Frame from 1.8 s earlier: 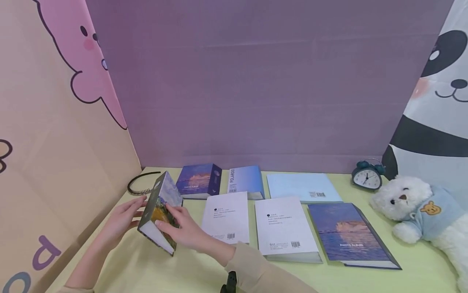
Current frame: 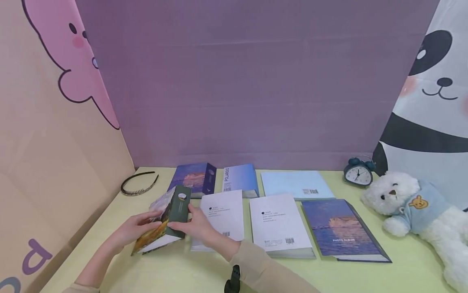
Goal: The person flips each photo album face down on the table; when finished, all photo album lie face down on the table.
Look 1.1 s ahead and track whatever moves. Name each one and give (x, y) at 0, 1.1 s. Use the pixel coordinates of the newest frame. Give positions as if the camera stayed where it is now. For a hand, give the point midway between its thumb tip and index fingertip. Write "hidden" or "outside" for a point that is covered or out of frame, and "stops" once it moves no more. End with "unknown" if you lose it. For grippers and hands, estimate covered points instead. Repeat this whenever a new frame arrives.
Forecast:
right hand: (186, 211) (183, 226)

